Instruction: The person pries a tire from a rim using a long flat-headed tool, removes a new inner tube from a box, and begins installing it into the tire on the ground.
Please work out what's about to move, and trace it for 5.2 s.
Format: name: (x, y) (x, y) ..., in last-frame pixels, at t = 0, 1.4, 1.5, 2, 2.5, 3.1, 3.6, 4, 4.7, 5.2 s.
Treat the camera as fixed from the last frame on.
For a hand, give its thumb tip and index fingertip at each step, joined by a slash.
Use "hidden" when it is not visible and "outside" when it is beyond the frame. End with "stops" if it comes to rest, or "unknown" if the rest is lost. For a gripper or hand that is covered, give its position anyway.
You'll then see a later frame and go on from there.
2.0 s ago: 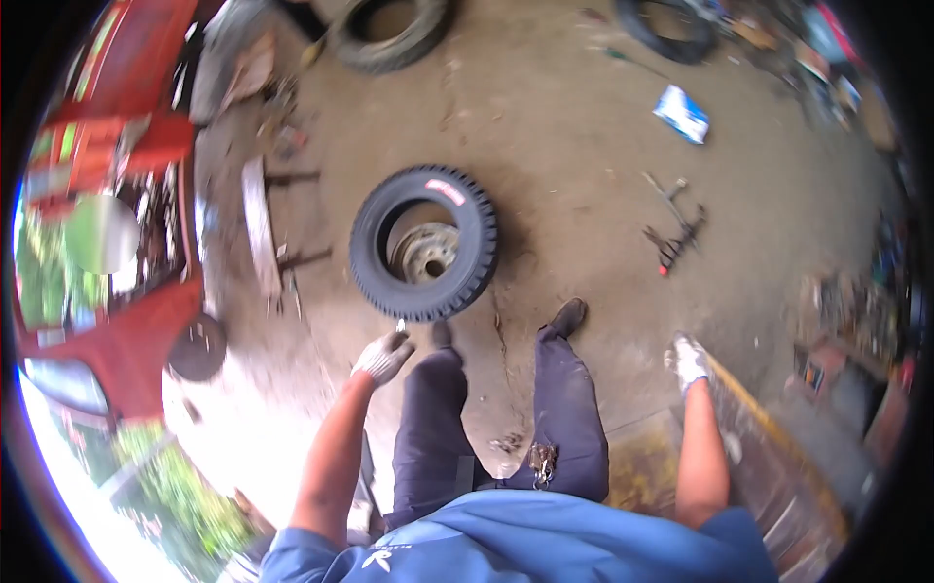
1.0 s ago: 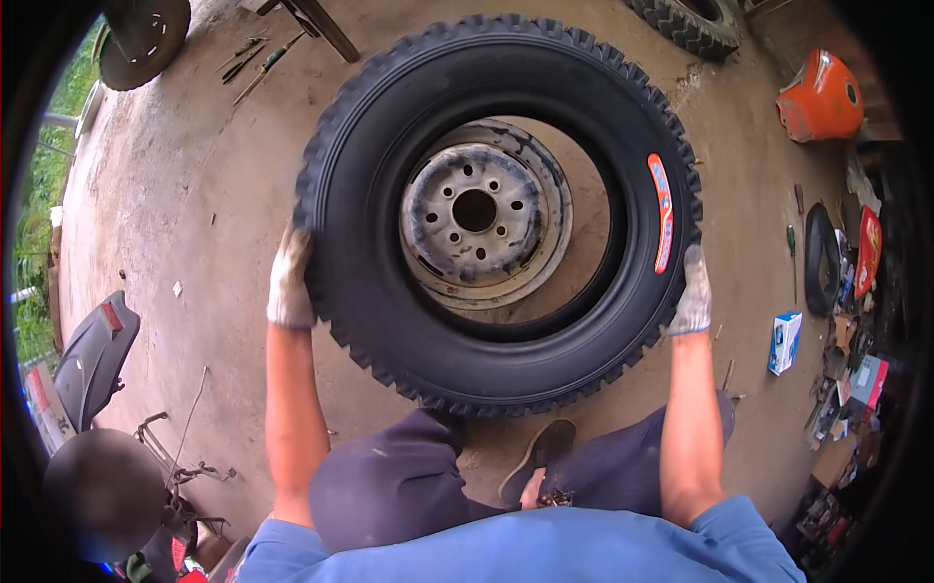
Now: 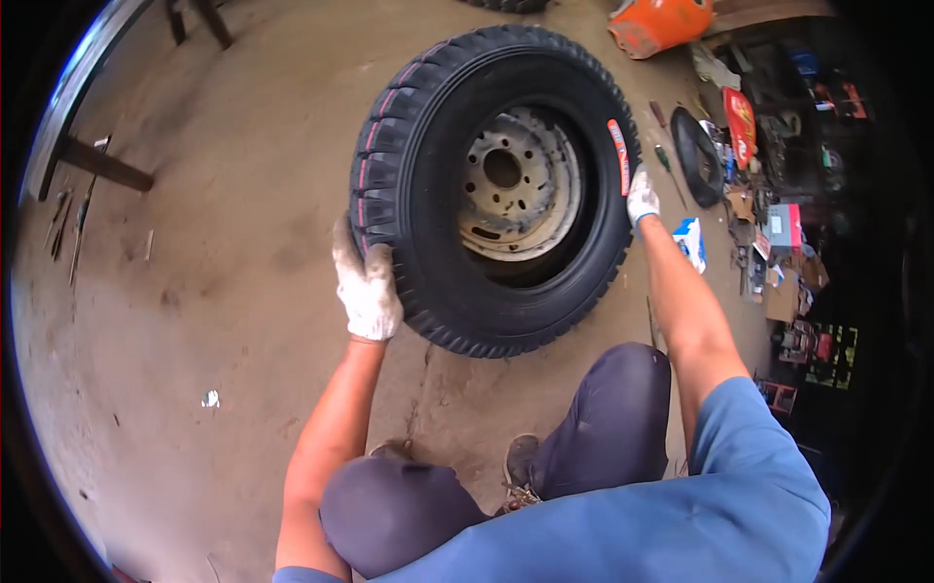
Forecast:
black tire with orange label: (496, 191) (605, 175) (607, 177) (608, 196) (593, 194) (574, 205) (578, 196) (552, 191) (521, 178) (528, 177)
steel wheel rim: (511, 181) (510, 176) (509, 178) (501, 180) (496, 180) (497, 179) (502, 176) (491, 172) (473, 175) (478, 173)
long red-handled screwdriver: (664, 128) (664, 128) (664, 128) (653, 178) (771, 187) (653, 304) (694, 276) (798, 281) (733, 260) (695, 207)
left hand: (375, 257)/(341, 224) (548, 317)/(525, 230) (549, 317)/(527, 229) (558, 314)/(534, 223) (556, 306)/(537, 215) (567, 303)/(523, 227) (595, 263)/(541, 225) (583, 276)/(537, 225) (545, 271)/(518, 224) (555, 256)/(543, 219)
right hand: (639, 165)/(639, 175) (641, 130)/(645, 135) (640, 130)/(644, 136) (646, 158)/(640, 160) (686, 182)/(674, 182) (570, 288)/(568, 290) (600, 263)/(595, 262) (691, 236)/(668, 211) (635, 305)/(598, 252) (616, 243)/(620, 215)

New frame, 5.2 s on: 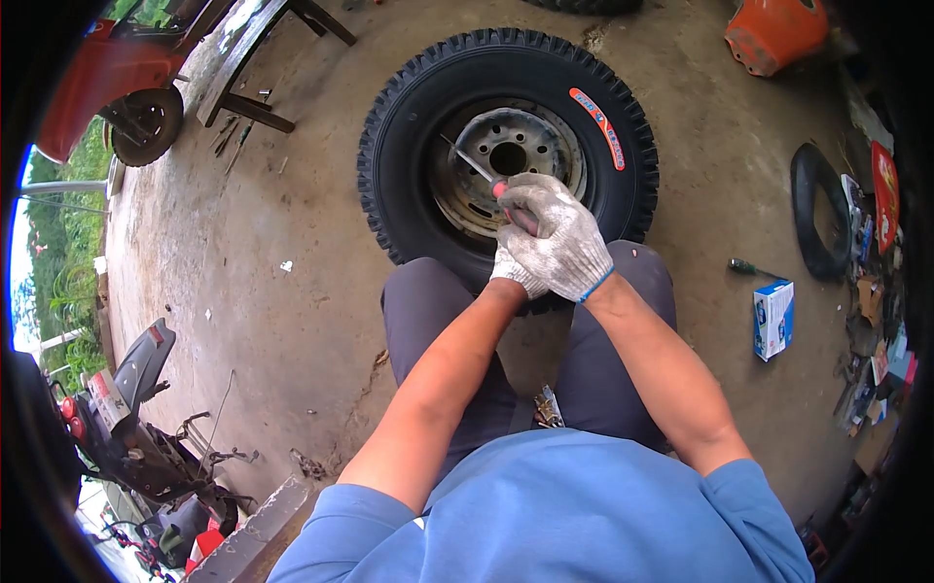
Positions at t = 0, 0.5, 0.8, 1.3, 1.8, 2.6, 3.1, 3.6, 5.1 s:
black tire with orange label: (508, 168) (496, 159) (497, 159) (500, 155) (500, 155) (483, 115) (479, 98) (483, 103) (506, 151)
steel wheel rim: (508, 165) (497, 189) (510, 174) (507, 162) (511, 163) (491, 140) stops
long red-handled screwdriver: (492, 181) (446, 128) (414, 95) (494, 156) (479, 145) (411, 24) outside outside (439, 145)
left hand: (561, 255)/(558, 216) (577, 271)/(550, 231) (573, 258)/(546, 229) (457, 148)/(463, 145) (458, 137)/(465, 137) (448, 39)/(438, 47) (451, 42)/(446, 53) (454, 53)/(449, 64) (432, 43)/(437, 52)
right hand: (512, 227)/(510, 200) (342, 70)/(336, 71) (412, 59)/(396, 52) (550, 206)/(525, 197) (536, 177)/(506, 168) (467, 99)/(450, 74) (471, 34)/(454, 28) (469, 16)/(452, 11) (447, 183)/(457, 177)

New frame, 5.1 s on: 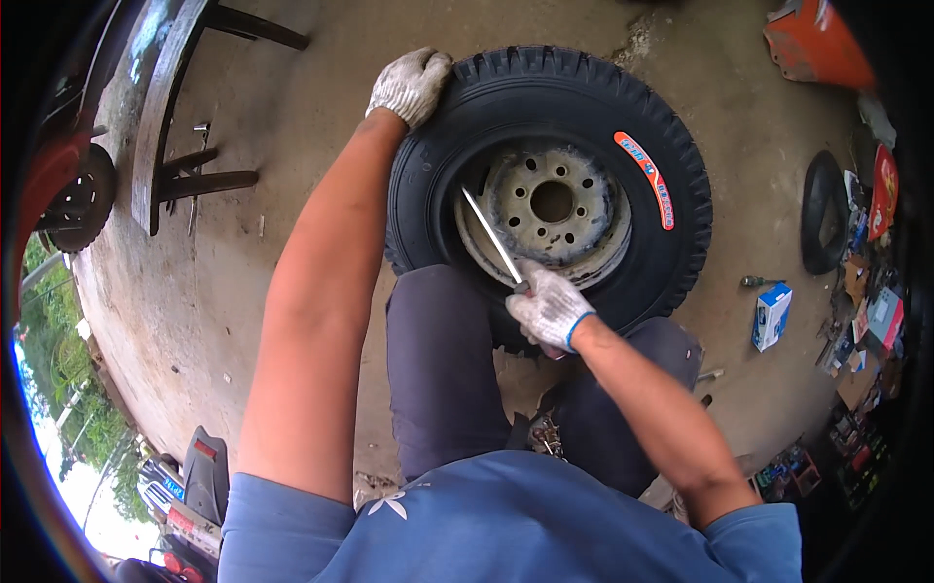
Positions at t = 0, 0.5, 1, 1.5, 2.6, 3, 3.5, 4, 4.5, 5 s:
black tire with orange label: (549, 200) (540, 196) (531, 207) (525, 208) (527, 206) (527, 206) (527, 206) (527, 206) (538, 211) (524, 232)
steel wheel rim: (547, 210) (547, 210) (539, 200) (536, 199) (558, 230) (546, 220) stops
long red-handled screwdriver: (511, 270) (733, 214) (670, 136) (659, 107) (589, 339) (559, 325) (569, 321) (531, 281) (521, 170) outside
left hand: (444, 61)/(443, 62) (429, 62)/(412, 57) (523, 269)/(560, 203) (540, 266)/(544, 196) (537, 243)/(545, 228) (494, 207)/(501, 210) (463, 186)/(470, 184) (528, 95)/(488, 52) (545, 81)/(514, 70) (518, 70)/(510, 72)
right hand: (520, 303)/(516, 270) (691, 260)/(709, 249) (647, 162)/(674, 155) (638, 137)/(662, 127) (595, 398)/(611, 362) (580, 371)/(568, 324) (580, 371)/(585, 341) (538, 389)/(546, 378) (470, 319)/(531, 309) outside

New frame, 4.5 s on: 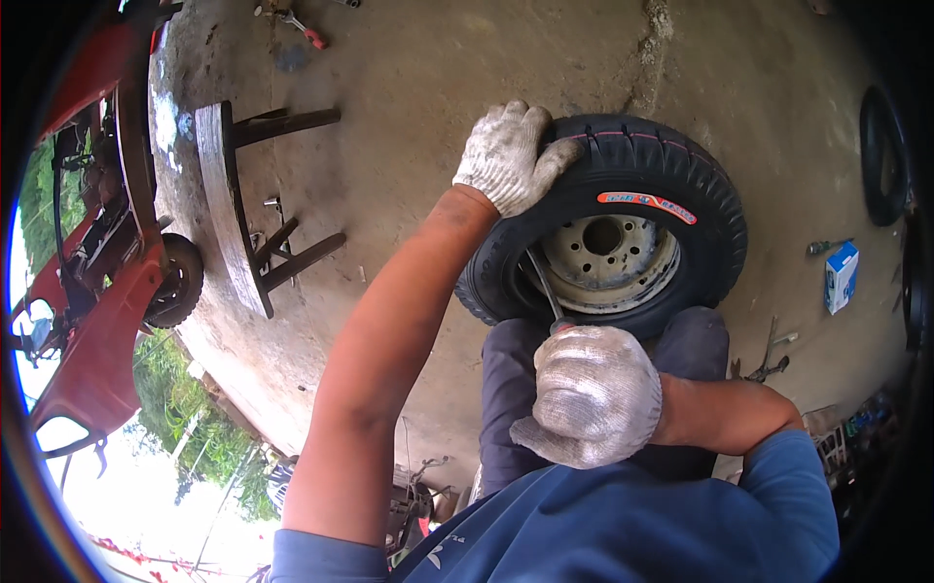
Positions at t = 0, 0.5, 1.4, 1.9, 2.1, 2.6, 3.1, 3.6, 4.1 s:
black tire with orange label: (601, 226) (593, 243) (598, 211) (598, 211) (598, 211) (614, 222) (605, 204) (609, 201) (607, 195)
steel wheel rim: (601, 254) (601, 254) (601, 254) (601, 231) (604, 232) (611, 239) stops
long red-handled screwdriver: (555, 306) (510, 122) (606, 314) (605, 308) (615, 324) (586, 304) (586, 207) (580, 188) (564, 196)
left hand: (573, 147)/(543, 128) (547, 114)/(542, 110) (532, 181)/(513, 172) (542, 181)/(548, 180) (537, 177)/(547, 177) (611, 87)/(581, 81) (585, 91)/(571, 95) (576, 100)/(568, 102) (573, 100)/(566, 102)
right hand: (525, 424)/(559, 416) (466, 53)/(489, 85) (614, 362)/(627, 330) (610, 341)/(617, 305) (616, 368)/(622, 355) (570, 405)/(561, 383) (583, 320)/(561, 281) (544, 313)/(515, 249) (498, 341)/(462, 285)

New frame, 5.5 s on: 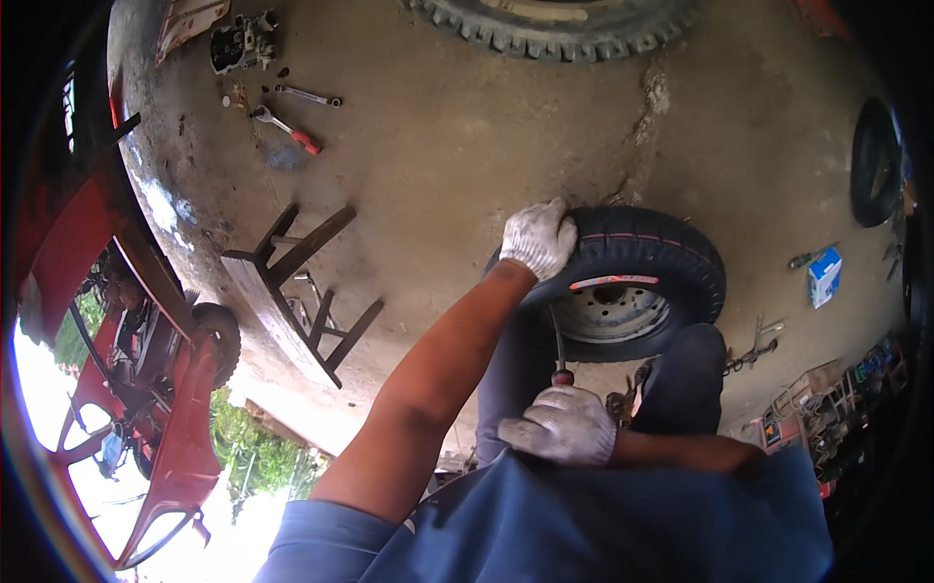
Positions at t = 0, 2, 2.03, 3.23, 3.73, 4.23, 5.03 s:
black tire with orange label: (607, 284) (606, 274) (606, 257) (611, 261) (611, 261) (611, 261) (619, 288)
steel wheel rim: (609, 309) (609, 309) (609, 309) (609, 309) (606, 264) (617, 282) (609, 285)
long red-handled screwdriver: (560, 363) (635, 316) (635, 325) (595, 337) (598, 318) (627, 374) (623, 381)
left hand: (568, 224)/(563, 217) (517, 232)/(485, 201) (526, 222)/(498, 198) (565, 268)/(557, 262) (575, 226)/(570, 210) (576, 229)/(591, 231) (617, 231)/(596, 202)
right hand: (517, 447)/(504, 430) (673, 275)/(667, 245) (676, 296)/(672, 267) (590, 373)/(598, 361) (594, 342)/(607, 329) (621, 400)/(637, 398) (621, 427)/(626, 424)

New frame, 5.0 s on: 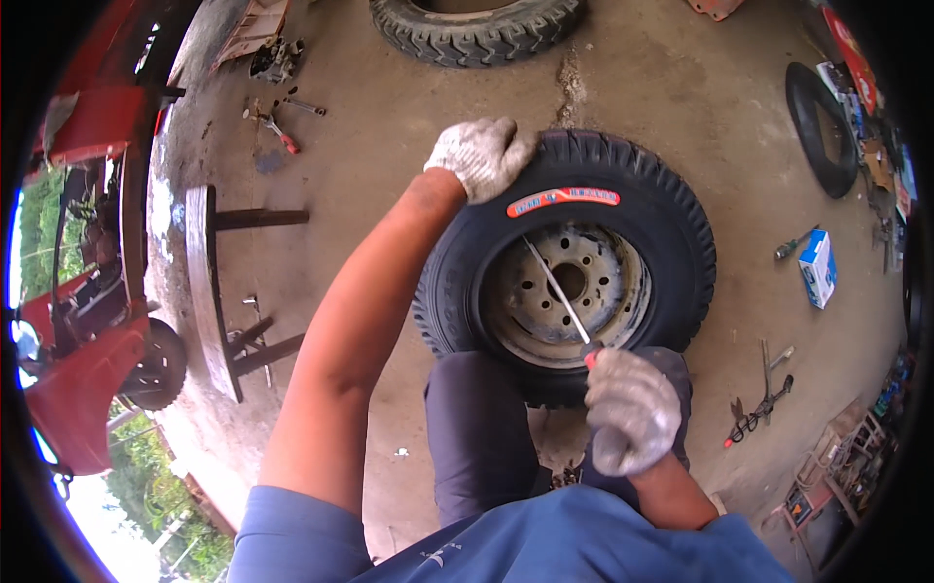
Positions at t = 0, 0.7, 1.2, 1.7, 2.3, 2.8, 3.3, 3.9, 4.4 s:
black tire with orange label: (566, 268) (571, 209) (571, 208) (578, 204) (578, 200) (585, 208) (580, 210) (578, 200) (578, 201)
long red-handled screwdriver: (575, 322) (548, 176) (550, 182) (566, 112) (579, 130) (587, 248) (562, 214) (570, 172) (562, 173)
left hand: (530, 144)/(513, 142) (524, 102)/(519, 107) (562, 109)/(551, 113) (549, 110)/(546, 112) (552, 108)/(549, 111) (548, 102)/(544, 106) (548, 110)/(548, 116) (550, 105)/(551, 111) (548, 101)/(549, 108)
right hand: (592, 417)/(599, 411) (490, 271)/(539, 264) (489, 255)/(547, 266) (519, 101)/(582, 113) (559, 166)/(585, 122) (614, 284)/(602, 286) (582, 234)/(597, 268) (575, 179)/(572, 187) (579, 179)/(564, 193)

